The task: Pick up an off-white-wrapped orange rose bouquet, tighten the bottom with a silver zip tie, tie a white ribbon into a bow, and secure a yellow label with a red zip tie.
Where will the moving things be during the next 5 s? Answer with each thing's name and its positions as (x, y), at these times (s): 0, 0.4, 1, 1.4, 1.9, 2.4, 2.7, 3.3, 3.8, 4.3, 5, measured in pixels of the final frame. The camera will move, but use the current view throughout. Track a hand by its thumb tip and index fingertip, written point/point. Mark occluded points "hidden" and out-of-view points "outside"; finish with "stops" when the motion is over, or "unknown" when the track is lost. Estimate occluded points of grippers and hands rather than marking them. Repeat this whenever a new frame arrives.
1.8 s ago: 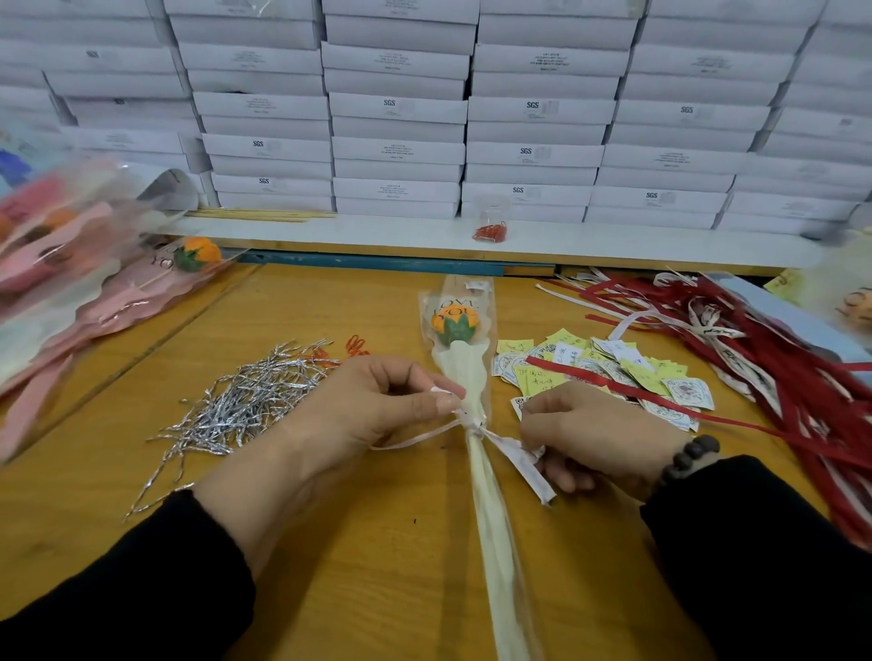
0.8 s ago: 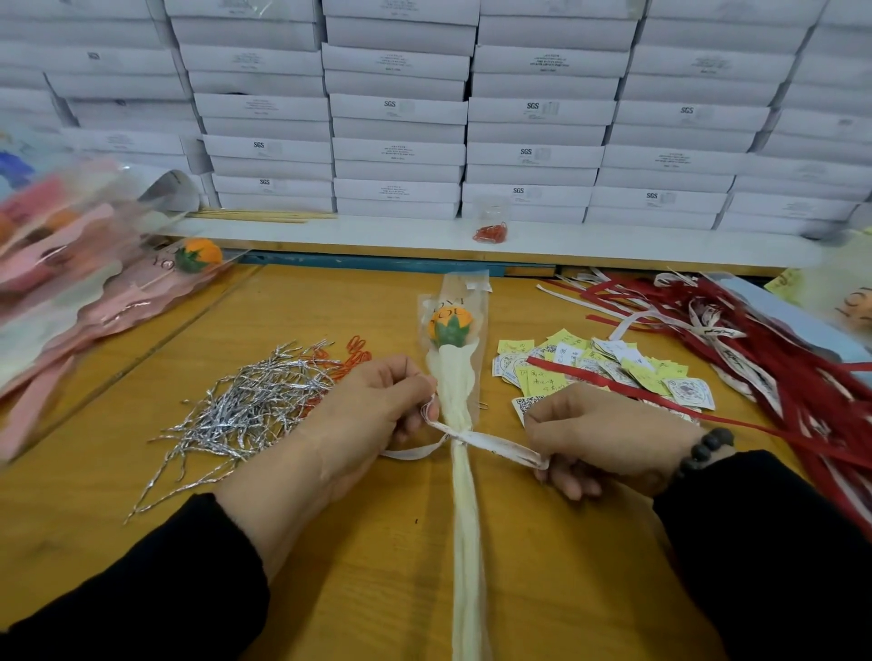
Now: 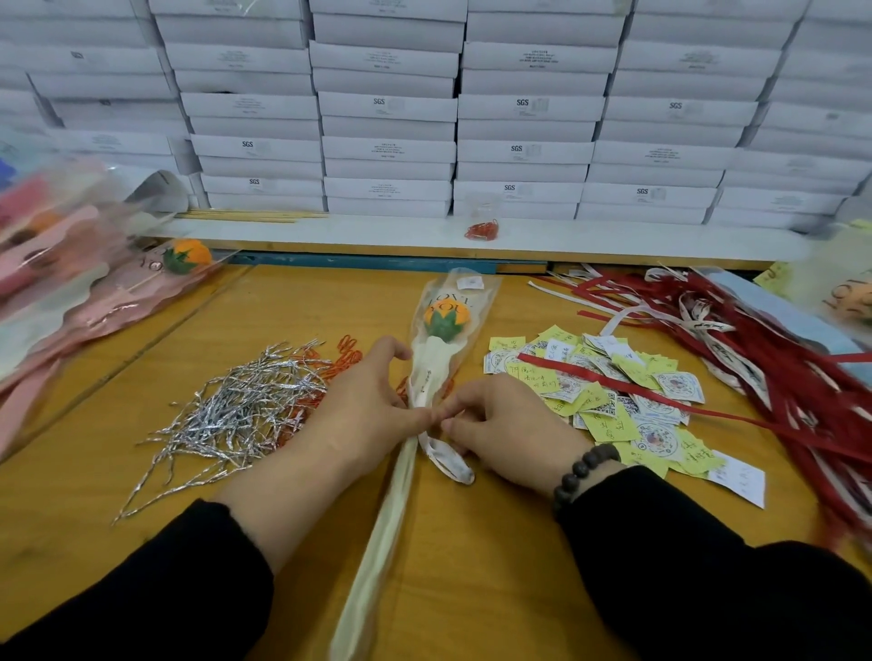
orange rose bouquet in off-white wrap: (421, 402) (442, 399) (392, 447) (318, 478) (324, 518) (326, 530) (331, 530) (333, 536) (337, 534) stops
white ribbon: (431, 439) (427, 431) (331, 544) (194, 564) (182, 582) hidden hidden hidden hidden hidden hidden
yellow label: hidden hidden hidden hidden hidden hidden (518, 409) (526, 412) (518, 356) (433, 355) (439, 391)
left hand: (441, 409)/(418, 357) (437, 409)/(434, 347) (405, 453)/(407, 432) (410, 369)/(403, 395) (424, 359)/(405, 394) (410, 380)/(413, 389) (406, 379)/(416, 377) (414, 386)/(421, 383) (413, 381)/(421, 383) (420, 380)/(433, 375) (423, 376)/(436, 377)
right hand: (440, 413)/(424, 424) (476, 342)/(475, 373) (452, 344)/(445, 375) (397, 400)/(426, 441) (399, 414)/(404, 398) (433, 395)/(441, 398) (479, 351)/(485, 365) (513, 416)/(514, 400) (528, 348)/(522, 334) (444, 334)/(433, 332) (422, 362)/(402, 313)

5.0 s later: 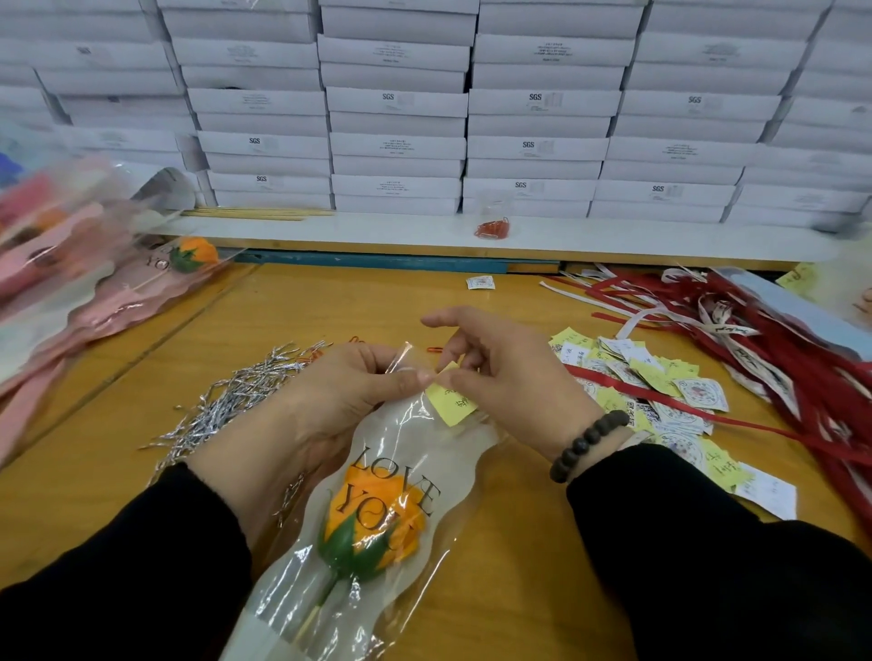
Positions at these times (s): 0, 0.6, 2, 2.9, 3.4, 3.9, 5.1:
yellow label: (451, 398) (461, 350) (429, 382) (420, 382) (422, 383) (423, 382) (429, 385)
red paper clip: hidden hidden hidden (459, 375) (460, 363) (460, 350) (437, 352)
left hand: (435, 383)/(449, 384) (431, 384)/(442, 382) (436, 361)/(438, 376) (422, 367)/(421, 375) (424, 370)/(423, 378) (424, 368)/(426, 377) (432, 370)/(429, 376)
right hand: (433, 367)/(413, 316) (462, 350)/(467, 343) (432, 344)/(438, 370) (478, 394)/(478, 400) (445, 384)/(437, 381) (470, 346)/(461, 346) (449, 341)/(430, 357)

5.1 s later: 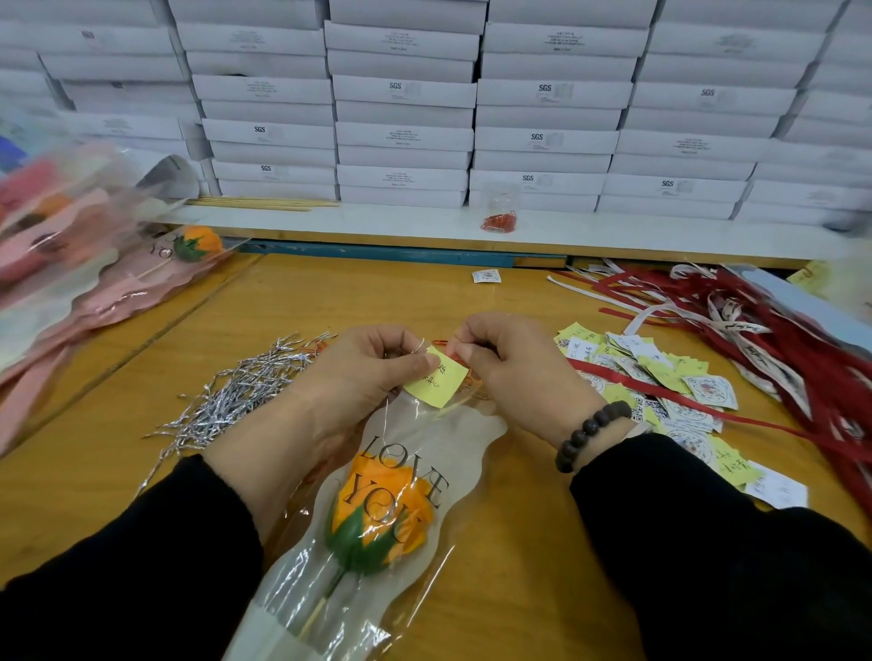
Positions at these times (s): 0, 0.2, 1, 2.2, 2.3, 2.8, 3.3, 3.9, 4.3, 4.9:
orange rose bouquet in off-white wrap: (358, 545) (360, 543) (361, 545) (360, 541) (361, 540) (419, 524) (388, 462) (401, 400) (468, 336) (633, 298)
white ribbon: hidden hidden hidden hidden hidden (286, 633) (308, 597) (425, 442) (478, 367) hidden
yellow label: (436, 377) (437, 376) (438, 379) (427, 370) (428, 370) (501, 338) (459, 277) (275, 230) (317, 190) hidden
red paper clip: (444, 345) (445, 345) (446, 349) (436, 356) (437, 356) (510, 332) (465, 274) (273, 224) (314, 187) hidden
left hand: (439, 362)/(436, 369) (441, 361)/(440, 365) (444, 361)/(438, 367) (430, 354)/(427, 359) (432, 352)/(434, 357) (447, 439)/(452, 453) (424, 384)/(441, 382) (343, 296)/(342, 298) (352, 286)/(356, 297) unknown
right hand: (456, 334)/(437, 350) (456, 330)/(438, 348) (442, 338)/(448, 334) (439, 354)/(431, 350) (441, 352)/(434, 348) (517, 322)/(508, 315) (550, 284)/(535, 281) (395, 428)/(431, 424) (478, 352)/(483, 351) unknown

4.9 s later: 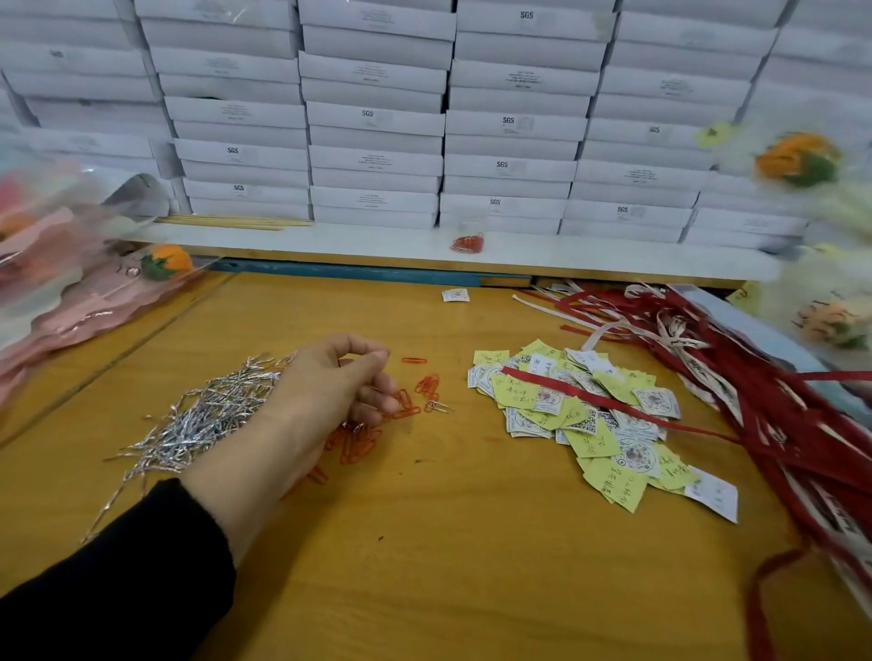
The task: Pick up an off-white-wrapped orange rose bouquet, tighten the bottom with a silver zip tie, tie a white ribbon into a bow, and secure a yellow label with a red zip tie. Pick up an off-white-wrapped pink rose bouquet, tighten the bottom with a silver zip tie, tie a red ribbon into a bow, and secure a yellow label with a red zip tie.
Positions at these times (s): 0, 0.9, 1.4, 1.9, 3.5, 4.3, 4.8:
orange rose bouquet in off-white wrap: (543, 331) (795, 279) stops
pink rose bouquet in off-white wrap: (30, 313) (30, 313) (30, 313) hidden (209, 413) (445, 426) (441, 422)

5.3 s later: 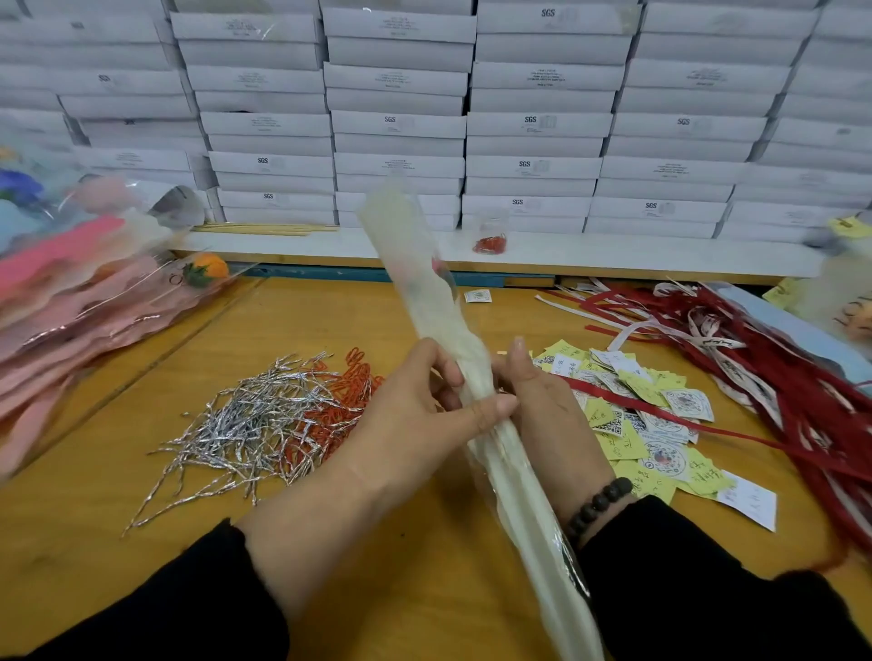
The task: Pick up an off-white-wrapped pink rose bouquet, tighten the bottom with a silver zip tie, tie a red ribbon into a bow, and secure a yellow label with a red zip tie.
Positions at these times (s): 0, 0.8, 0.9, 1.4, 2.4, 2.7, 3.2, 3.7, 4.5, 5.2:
pink rose bouquet in off-white wrap: (486, 416) (457, 420) (459, 422) (465, 424) (468, 425) (468, 426) (468, 424) (453, 421) (454, 413) (460, 416)
left hand: (516, 402)/(466, 386) (465, 382)/(477, 378) (471, 388)/(478, 385) (453, 386)/(463, 398) (464, 400)/(460, 410) (458, 390)/(460, 413) (471, 387)/(466, 401) (455, 386)/(454, 390) (452, 388)/(453, 388) (458, 393)/(458, 396)
right hand: (504, 334)/(440, 379) (463, 375)/(457, 400) (462, 384)/(460, 394) (468, 389)/(466, 376) (468, 384)/(477, 365) (470, 384)/(479, 363) (470, 382)/(478, 357) (480, 360)/(489, 402) (463, 405)/(465, 403) (463, 401)/(476, 403)

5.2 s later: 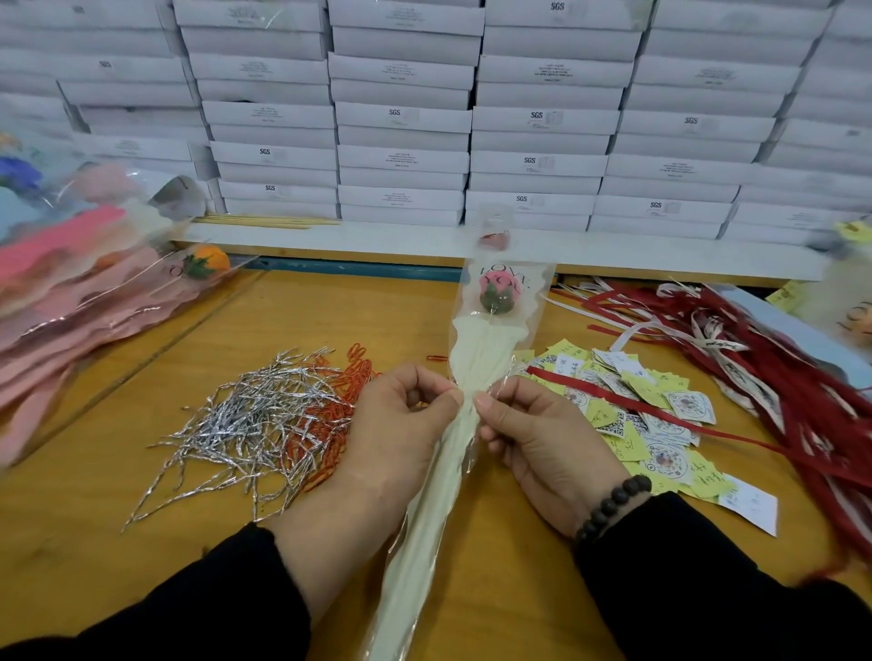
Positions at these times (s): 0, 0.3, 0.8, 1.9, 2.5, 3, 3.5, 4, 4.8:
pink rose bouquet in off-white wrap: (465, 416) (464, 418) (471, 417) (469, 409) (437, 405) (438, 389) (435, 387) (415, 394) (436, 412)
left hand: (462, 392)/(461, 395) (468, 396)/(467, 400) (481, 392)/(480, 401) (480, 392)/(476, 389) (452, 378)/(448, 373) (453, 359)/(451, 355) (449, 353)/(447, 349) (428, 361)/(424, 356) (448, 385)/(441, 380)
right hand: (466, 400)/(479, 403) (462, 408)/(475, 407) (467, 402)/(474, 409) (483, 390)/(473, 390) (496, 363)/(477, 379) unknown

